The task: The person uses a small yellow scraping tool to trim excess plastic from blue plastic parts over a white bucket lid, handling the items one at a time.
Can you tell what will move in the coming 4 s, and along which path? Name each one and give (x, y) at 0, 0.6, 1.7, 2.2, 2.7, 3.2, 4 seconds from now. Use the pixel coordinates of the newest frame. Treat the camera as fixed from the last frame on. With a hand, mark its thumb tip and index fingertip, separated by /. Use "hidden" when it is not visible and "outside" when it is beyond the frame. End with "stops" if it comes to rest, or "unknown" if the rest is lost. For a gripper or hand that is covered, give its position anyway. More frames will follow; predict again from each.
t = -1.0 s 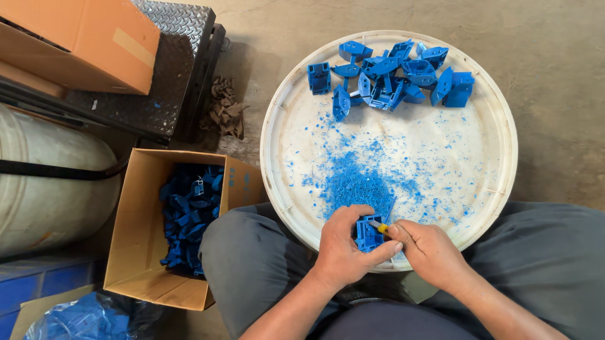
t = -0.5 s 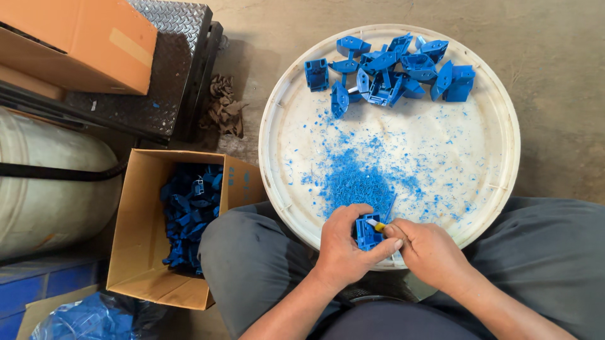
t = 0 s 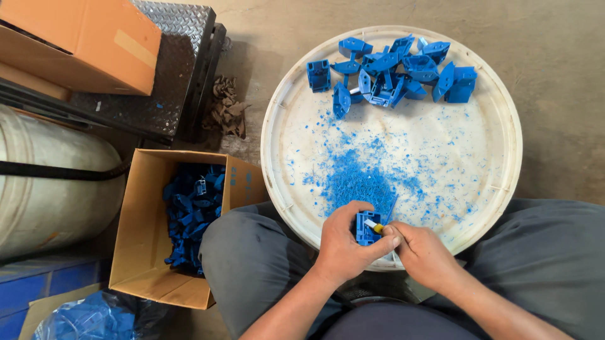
yellow utility knife: (377, 228) (383, 226) (383, 229) (382, 229) (379, 238) stops
left hand: (396, 239)/(375, 215) (391, 243)/(373, 216) (389, 242)/(374, 216) (387, 244)/(371, 216) (381, 251)/(376, 223) (380, 251)/(377, 222) (377, 254)/(376, 225)
right hand: (389, 232)/(388, 239) (392, 235)/(388, 218) (392, 236)/(387, 219) (390, 236)/(387, 221) (386, 241)/(391, 245) (386, 245)/(387, 235) (387, 250)/(385, 237)

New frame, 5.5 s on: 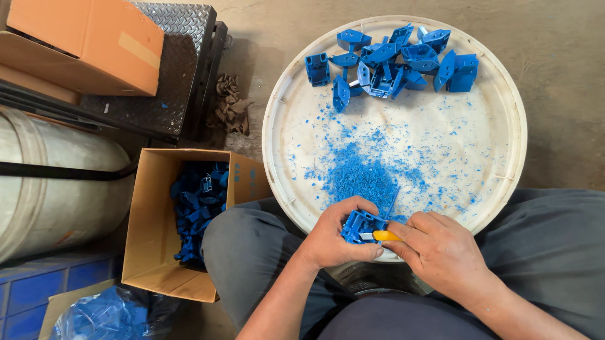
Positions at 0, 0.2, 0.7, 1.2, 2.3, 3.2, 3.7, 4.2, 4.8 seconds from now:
blue plastic part: (362, 228) (362, 228) (361, 224) (360, 225) (364, 223) (364, 226) (363, 223) (363, 226) (384, 222)
yellow utility knife: (384, 236) (384, 236) (381, 230) (383, 234) (384, 227) (382, 236) (385, 228) (383, 232) (407, 221)
left hand: (379, 255)/(377, 219) (379, 254)/(379, 220) (381, 246)/(374, 215) (379, 250)/(376, 218) (384, 243)/(376, 214) (383, 250)/(378, 217) (387, 247)/(376, 213) (387, 248)/(377, 216) (385, 238)/(381, 199)
right hand: (389, 246)/(390, 228) (389, 247)/(390, 229) (389, 240)/(389, 226) (388, 246)/(388, 230) (395, 239)/(391, 220) (392, 245)/(386, 229) (390, 236)/(391, 228) (393, 240)/(394, 234) (389, 241)/(397, 207)

